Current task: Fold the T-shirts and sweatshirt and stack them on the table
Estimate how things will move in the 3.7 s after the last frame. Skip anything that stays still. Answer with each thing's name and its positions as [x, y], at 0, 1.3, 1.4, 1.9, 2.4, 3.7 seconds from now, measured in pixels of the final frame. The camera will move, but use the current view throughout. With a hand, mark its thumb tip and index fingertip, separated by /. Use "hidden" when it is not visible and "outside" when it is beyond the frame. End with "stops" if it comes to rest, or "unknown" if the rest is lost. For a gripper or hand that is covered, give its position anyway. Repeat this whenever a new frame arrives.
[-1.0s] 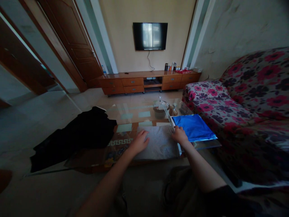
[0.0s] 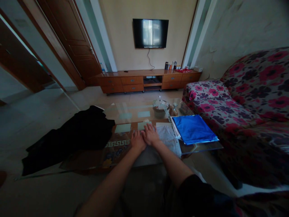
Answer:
light grey folded shirt: [159, 145] [154, 147] [154, 146] [149, 139] [149, 138] [146, 139]
left hand: [146, 138]/[144, 132] [146, 141]/[146, 133] [152, 147]/[150, 137] [141, 137]/[143, 135] [147, 147]/[145, 137] [153, 161]/[152, 144]
right hand: [142, 131]/[145, 126] [160, 133]/[166, 126] [157, 138]/[164, 130] [153, 143]/[157, 134] [143, 143]/[145, 135] [158, 135]/[158, 133]

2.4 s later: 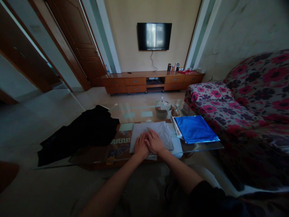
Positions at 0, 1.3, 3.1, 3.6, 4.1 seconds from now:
light grey folded shirt: [152, 136] [148, 136] [143, 146] [141, 135] [138, 141]
left hand: [149, 144]/[148, 135] [156, 157]/[154, 141] [148, 138]/[149, 137] unknown
right hand: [147, 140]/[148, 133] [161, 133]/[161, 131] [154, 138]/[152, 130] [160, 127]/[158, 128] [163, 133]/[158, 133]

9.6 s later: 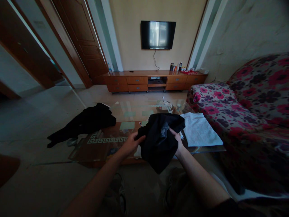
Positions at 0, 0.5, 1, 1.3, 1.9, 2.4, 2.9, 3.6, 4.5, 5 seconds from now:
black T-shirt with patterned band and pocket: [160, 140] [159, 135] [148, 142] [146, 144] [143, 149] [136, 149] [140, 156] [137, 165] [152, 153] [148, 156]
left hand: [146, 137]/[146, 135] [142, 133]/[146, 135] [137, 129]/[140, 130] [139, 131]/[137, 129] [134, 127]/[135, 124] [129, 125]/[130, 121] [136, 139]/[138, 137] [128, 132]/[132, 134] [121, 143]/[124, 141] [115, 131]/[117, 129]
right hand: [168, 128]/[161, 131] [168, 127]/[159, 127] [156, 149]/[154, 146] [159, 145]/[157, 147] [152, 146]/[153, 134] [154, 146]/[153, 137] [155, 145]/[156, 128] [146, 161]/[143, 147] [173, 131]/[178, 133] [184, 151]/[186, 150]

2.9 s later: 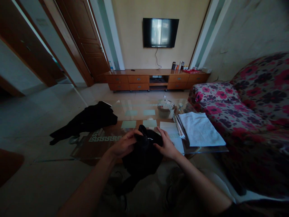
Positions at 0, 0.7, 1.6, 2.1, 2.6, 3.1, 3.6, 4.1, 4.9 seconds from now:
black T-shirt with patterned band and pocket: [141, 156] [139, 165] [154, 152] [150, 155] [145, 154] [147, 155] [146, 137] [147, 133] [146, 134]
left hand: [138, 138]/[140, 136] [130, 130]/[133, 133] [123, 142]/[125, 140] [117, 130]/[118, 128] [79, 125]/[87, 122] [21, 107]/[41, 102] [69, 92]/[74, 88] [112, 102]/[112, 102] [129, 115]/[128, 115]
right hand: [156, 144]/[158, 127] [148, 160]/[144, 146] [175, 130]/[181, 133] [186, 151]/[188, 150] [227, 126]/[219, 126] [275, 104]/[256, 96] [220, 95]/[214, 93] [182, 104]/[181, 104] [165, 114]/[167, 113]

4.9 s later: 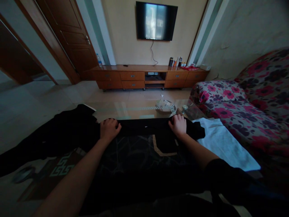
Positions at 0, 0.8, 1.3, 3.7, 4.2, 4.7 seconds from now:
black T-shirt with patterned band and pocket: [144, 156] [145, 155] [145, 162] hidden hidden [143, 167]
left hand: [120, 126]/[117, 126] [125, 124]/[123, 122] [114, 142]/[114, 135] unknown
right hand: [170, 123]/[172, 121] [163, 121]/[163, 119] [162, 140]/[164, 132] unknown

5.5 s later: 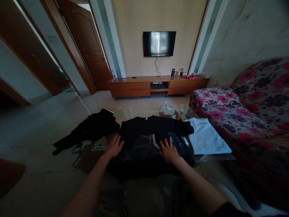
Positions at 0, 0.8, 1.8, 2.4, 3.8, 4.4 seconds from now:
left hand: [123, 143]/[120, 137] [112, 144]/[113, 143] [120, 146]/[126, 138] [113, 145]/[118, 137] [128, 143]/[128, 136] [130, 144]/[129, 137]
right hand: [160, 152]/[161, 142] [160, 152]/[161, 142] [148, 145]/[148, 138] [133, 136]/[134, 130] [165, 134]/[167, 126] [187, 127]/[190, 126]

